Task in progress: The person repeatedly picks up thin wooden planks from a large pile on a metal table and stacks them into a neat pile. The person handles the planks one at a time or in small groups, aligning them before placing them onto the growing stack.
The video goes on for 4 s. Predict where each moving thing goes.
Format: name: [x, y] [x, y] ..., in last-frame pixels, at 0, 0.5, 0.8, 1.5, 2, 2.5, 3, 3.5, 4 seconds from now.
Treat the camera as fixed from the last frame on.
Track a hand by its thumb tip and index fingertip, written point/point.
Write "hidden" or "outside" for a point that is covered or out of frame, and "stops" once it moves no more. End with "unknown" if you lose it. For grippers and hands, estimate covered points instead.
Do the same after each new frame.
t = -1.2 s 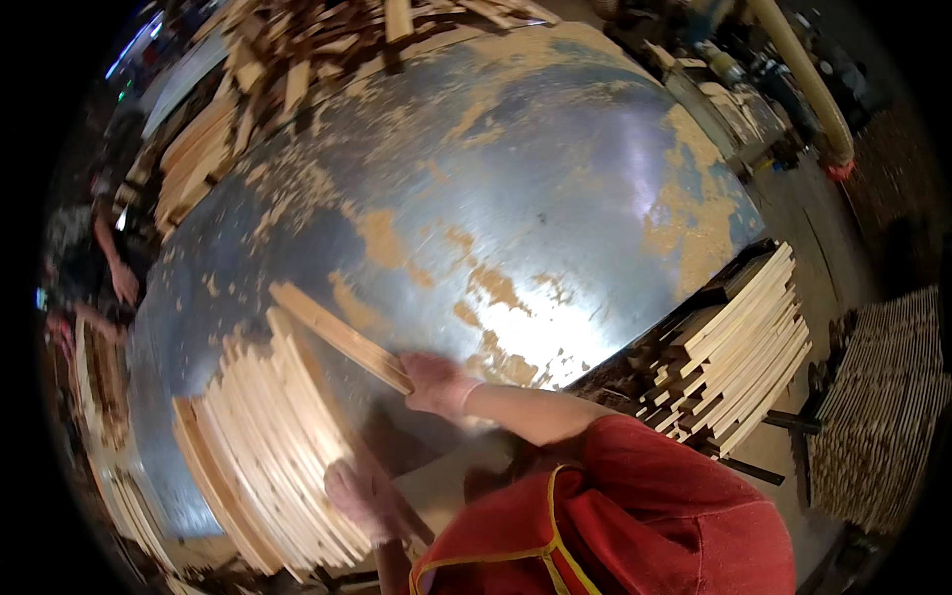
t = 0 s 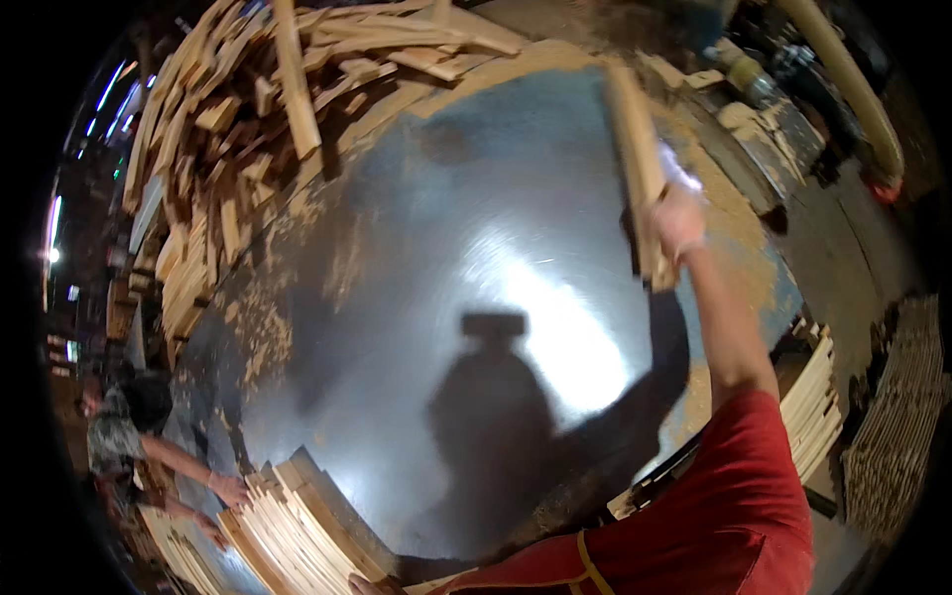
small bunch of wooden planks: [640, 171] [679, 391] [628, 225] [543, 132] [678, 211] [391, 510] [374, 533] [363, 519] [193, 512]
wide stack of wooden planks: [308, 533] [308, 533] [308, 533] [308, 533] [308, 533] [323, 578] [338, 588] [314, 582] [314, 582]
left hand: [384, 576]/[362, 581] [376, 545]/[354, 548] [376, 548]/[353, 552] [383, 580]/[361, 582] [386, 577]/[360, 572] [383, 573]/[363, 563] outside [370, 544]/[366, 536] [255, 563]/[223, 546]
right hand: [643, 209]/[652, 204] [622, 416]/[630, 411] [610, 238]/[608, 234] [567, 163]/[568, 157] [683, 240]/[684, 229] [422, 547]/[415, 513] [390, 556]/[386, 522] [359, 523]/[365, 491] [249, 521]/[234, 479]

